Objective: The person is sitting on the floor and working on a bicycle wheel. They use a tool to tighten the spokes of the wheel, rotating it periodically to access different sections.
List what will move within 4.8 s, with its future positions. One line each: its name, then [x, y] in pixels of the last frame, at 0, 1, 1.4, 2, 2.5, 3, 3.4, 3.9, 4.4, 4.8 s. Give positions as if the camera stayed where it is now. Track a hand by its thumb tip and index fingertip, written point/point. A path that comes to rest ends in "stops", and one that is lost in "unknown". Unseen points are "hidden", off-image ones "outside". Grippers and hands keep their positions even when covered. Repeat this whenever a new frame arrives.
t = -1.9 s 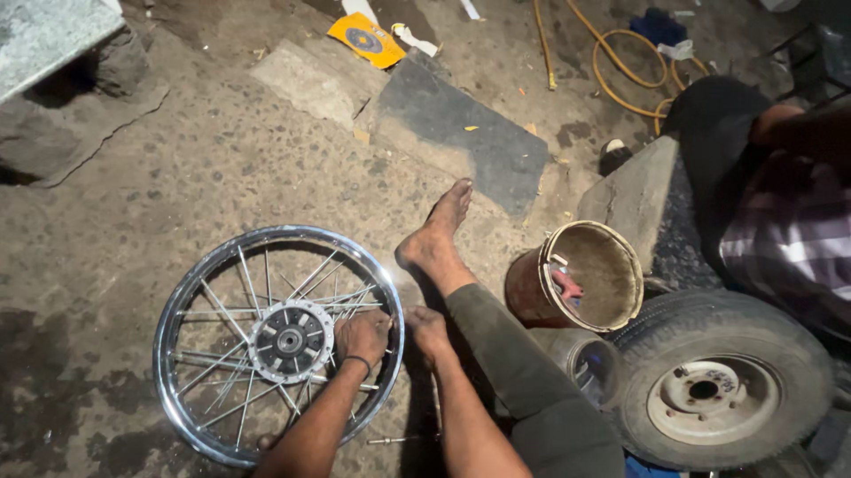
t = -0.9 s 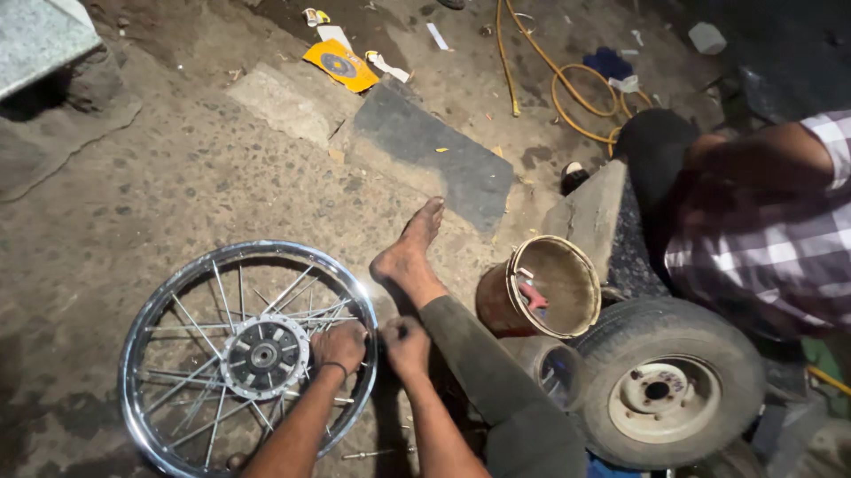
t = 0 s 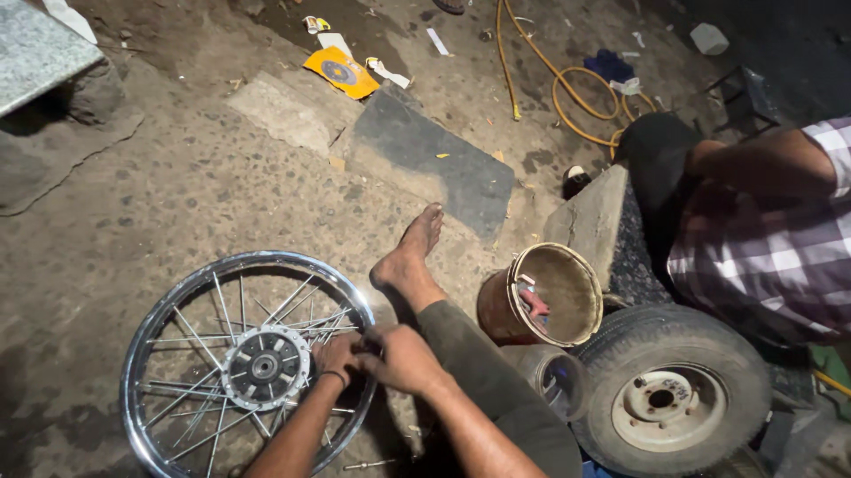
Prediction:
chrome spoked wheel: [259, 365] [259, 369] [263, 363] [263, 362] [233, 372] stops
left hand: [365, 357]/[361, 343] [361, 350]/[363, 344] [365, 354]/[364, 355] [204, 373]/[188, 375] [214, 356]/[192, 356] [315, 382]/[309, 385] [325, 376]/[336, 366] [332, 384]/[347, 378] stops
right hand: [359, 362]/[363, 345] [364, 350]/[368, 335] [370, 355]/[376, 344] [368, 352]/[383, 345] [325, 452]/[329, 458] [418, 420]/[422, 410] [408, 432]/[410, 420] [385, 402]/[389, 396] [362, 379]/[357, 381] [360, 383]/[354, 380]

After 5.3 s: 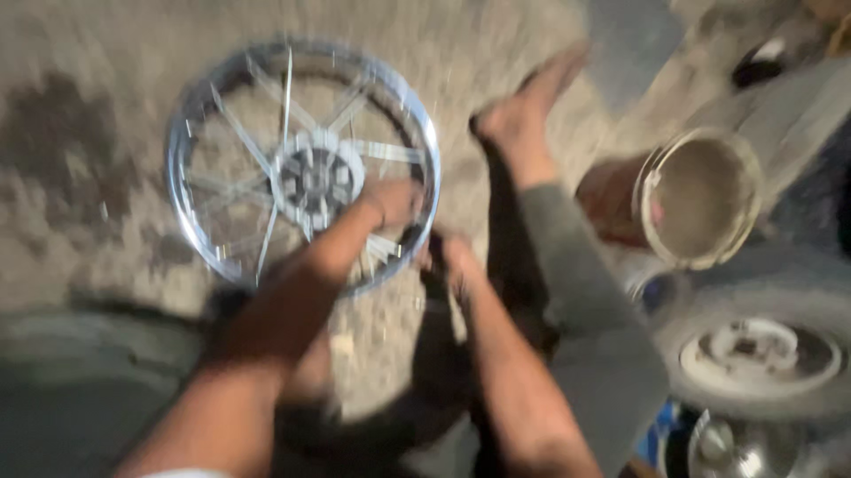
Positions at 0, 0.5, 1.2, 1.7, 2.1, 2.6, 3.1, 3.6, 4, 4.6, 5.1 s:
left hand: [411, 215]/[413, 211] [419, 216]/[412, 209] [418, 217]/[412, 208] [415, 186]/[414, 175] [420, 184]/[421, 187] [426, 187]/[421, 186] [421, 186]/[420, 186] [415, 191]/[418, 193] [416, 196]/[423, 186] stops
right hand: [434, 230]/[422, 232] [427, 212]/[416, 219] [426, 205]/[414, 216] [420, 211]/[429, 224] [457, 250]/[473, 253] [483, 253]/[480, 257] [492, 252]/[490, 261] [492, 255]/[490, 259] [491, 257]/[497, 252] [446, 188]/[446, 188] [438, 187]/[433, 186]

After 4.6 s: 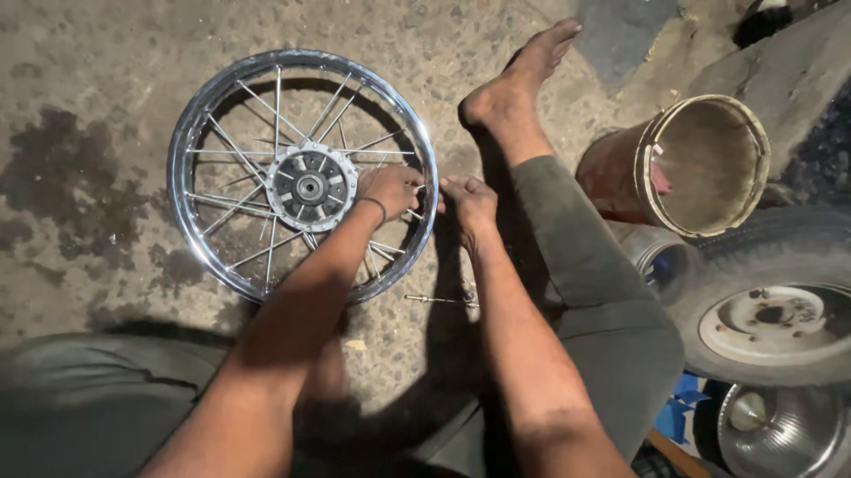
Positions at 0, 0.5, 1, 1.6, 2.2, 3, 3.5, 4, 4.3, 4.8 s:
left hand: [415, 193]/[421, 183] [417, 190]/[422, 182] [417, 179]/[416, 190] [424, 187]/[419, 179] [422, 187]/[417, 176] [411, 168]/[396, 161] [355, 132]/[358, 120] [363, 159]/[373, 153] [353, 135]/[361, 124] [383, 175]/[388, 165]
right hand: [445, 183]/[444, 183] [437, 183]/[431, 183] [434, 177]/[427, 172] [435, 165]/[427, 172] [434, 169]/[427, 172] [436, 175]/[428, 176] [433, 166]/[424, 176] [423, 158]/[427, 172] [427, 178]/[432, 176] [423, 177]/[436, 172]

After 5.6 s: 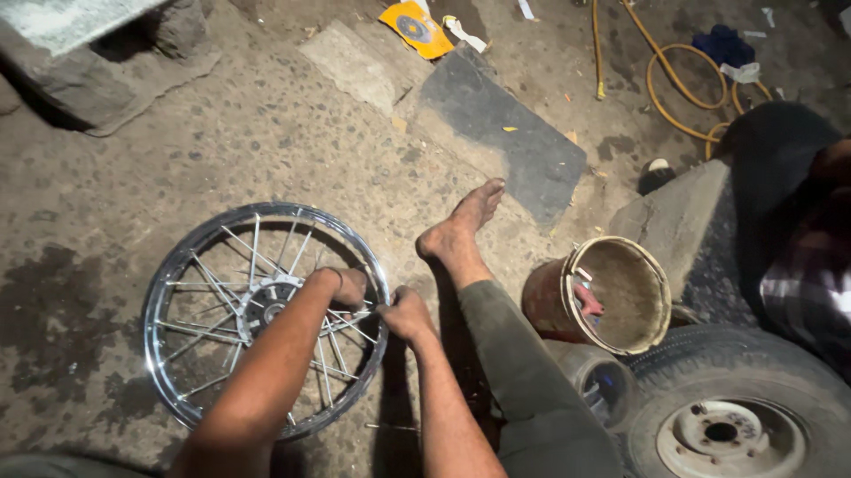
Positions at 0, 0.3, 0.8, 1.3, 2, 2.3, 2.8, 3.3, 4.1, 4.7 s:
left hand: [352, 312]/[350, 314] [350, 282]/[357, 276] [361, 293]/[357, 289] [376, 327]/[356, 317] [379, 305]/[381, 302] [377, 298]/[378, 292] [378, 302]/[379, 300] [377, 295]/[376, 291] [380, 295]/[356, 286] [378, 290]/[360, 284]
right hand: [380, 309]/[395, 300] [380, 306]/[394, 300] [380, 306]/[389, 309] [382, 323]/[397, 330] [437, 398]/[455, 390] [443, 373]/[459, 372] [402, 298]/[398, 297] [396, 301]/[393, 300] [395, 285]/[390, 296] [395, 286]/[387, 292]

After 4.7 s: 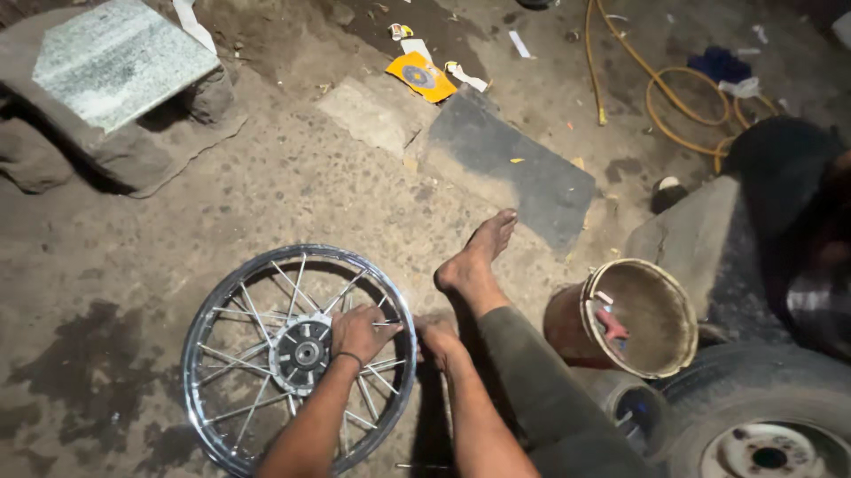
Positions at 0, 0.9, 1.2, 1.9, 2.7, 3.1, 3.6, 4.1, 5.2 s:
left hand: [400, 327]/[383, 321] [396, 330]/[387, 317] [398, 329]/[390, 325] [390, 322]/[387, 310] [392, 322]/[387, 304] [387, 315]/[387, 304] [387, 311]/[388, 311] [389, 301]/[392, 298] [400, 297]/[395, 297]
right hand: [416, 322]/[409, 328] [397, 315]/[393, 328] [425, 323]/[415, 329] [446, 432]/[444, 423] [455, 417]/[465, 411] [409, 327]/[425, 330] [424, 298]/[424, 290] [407, 290]/[405, 289] [405, 283]/[407, 292]

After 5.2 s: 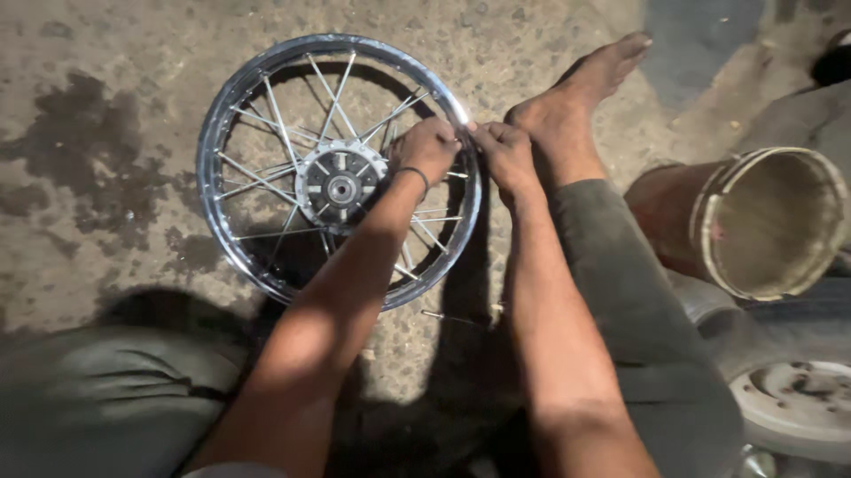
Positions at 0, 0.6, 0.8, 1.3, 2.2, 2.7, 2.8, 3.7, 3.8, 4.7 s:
left hand: [458, 141]/[450, 139] [451, 141]/[444, 133] [445, 134]/[443, 145] [448, 124]/[444, 130] [448, 132]/[438, 131] [338, 111]/[338, 100] [284, 138]/[275, 145] [302, 159]/[284, 169] [304, 163]/[284, 159] [411, 159]/[404, 161]
right hand: [471, 126]/[469, 137] [610, 184]/[720, 65] [508, 287]/[516, 243] [501, 242]/[508, 192] [502, 243]/[506, 189] [504, 226]/[530, 210] [505, 192]/[520, 171] [432, 252]/[435, 268] [413, 275]/[424, 294] [486, 290]/[484, 288]

